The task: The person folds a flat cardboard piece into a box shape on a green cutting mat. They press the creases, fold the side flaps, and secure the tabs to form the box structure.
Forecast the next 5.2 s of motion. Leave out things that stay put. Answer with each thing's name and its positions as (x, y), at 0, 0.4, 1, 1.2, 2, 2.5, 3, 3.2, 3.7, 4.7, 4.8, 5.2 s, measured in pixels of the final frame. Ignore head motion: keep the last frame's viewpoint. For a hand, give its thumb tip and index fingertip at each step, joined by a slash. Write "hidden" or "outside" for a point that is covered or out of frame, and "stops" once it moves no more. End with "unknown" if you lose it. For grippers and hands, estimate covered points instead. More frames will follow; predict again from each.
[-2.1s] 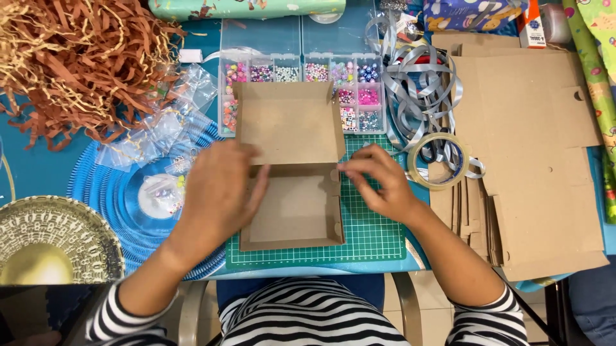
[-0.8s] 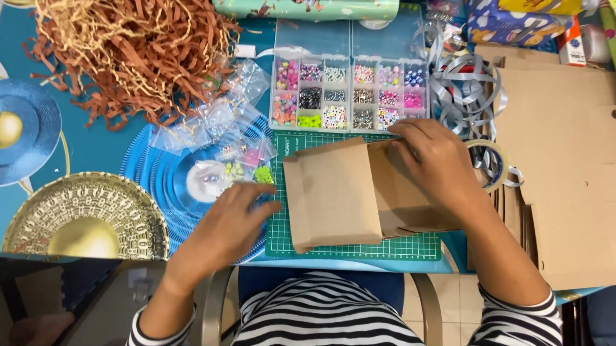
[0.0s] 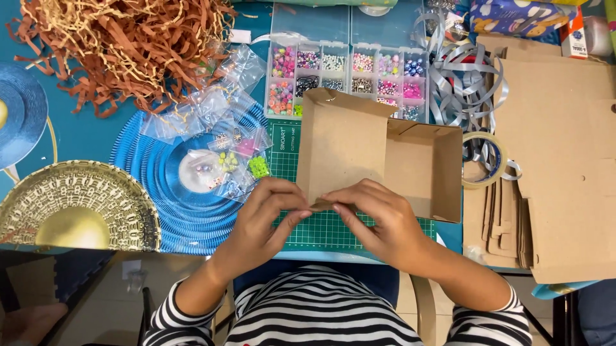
brown cardboard box with hinged lid: (381, 161) (387, 158) (383, 163) (380, 163) (381, 161) (383, 162) (383, 160) (385, 159) (388, 158) (383, 156) (383, 159) (359, 164)
left hand: (304, 208)/(310, 206) (306, 208)/(325, 211) (313, 216)/(329, 216) (315, 219)/(318, 212) (316, 214)/(310, 207) (313, 209)/(305, 200) (312, 212)/(301, 203) (312, 207)/(306, 205) (312, 202)/(306, 198) (302, 200)/(307, 193) (306, 198)/(306, 193) (275, 177)/(278, 190)
right hand: (336, 202)/(323, 199) (329, 203)/(322, 199) (326, 203)/(327, 215) (321, 202)/(326, 216) (314, 204)/(317, 214) (314, 198)/(315, 210) (313, 197)/(314, 203) (313, 198)/(314, 205) (318, 196)/(320, 201) (327, 205)/(326, 200) (334, 207)/(332, 205) (362, 180)/(365, 158)

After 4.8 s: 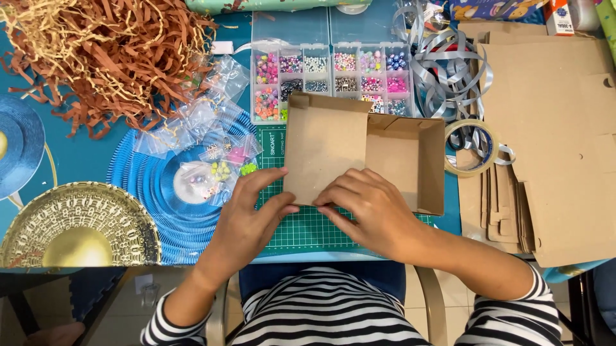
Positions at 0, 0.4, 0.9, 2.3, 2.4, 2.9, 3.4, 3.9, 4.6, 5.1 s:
brown cardboard box with hinged lid: (365, 156) (341, 162) (331, 147) (335, 158) (334, 156) (333, 161) (336, 159) (337, 160) (330, 156) (325, 156)
left hand: (293, 200)/(292, 195) (261, 182)/(265, 194) (251, 77)/(263, 85) (392, 158)/(395, 163) (387, 161)/(394, 164) (404, 181)/(407, 150) (404, 176)/(413, 176) (400, 166)/(402, 160) (386, 156)/(383, 124) (379, 158)/(381, 123)
right hand: (320, 207)/(318, 205) (345, 178)/(345, 156) (376, 111)/(374, 92) (385, 166)/(399, 155) (381, 166)/(394, 157) (409, 188)/(421, 148) (437, 158)/(429, 158) (443, 164)/(417, 158) (408, 154)/(402, 155) (407, 140)/(406, 141)

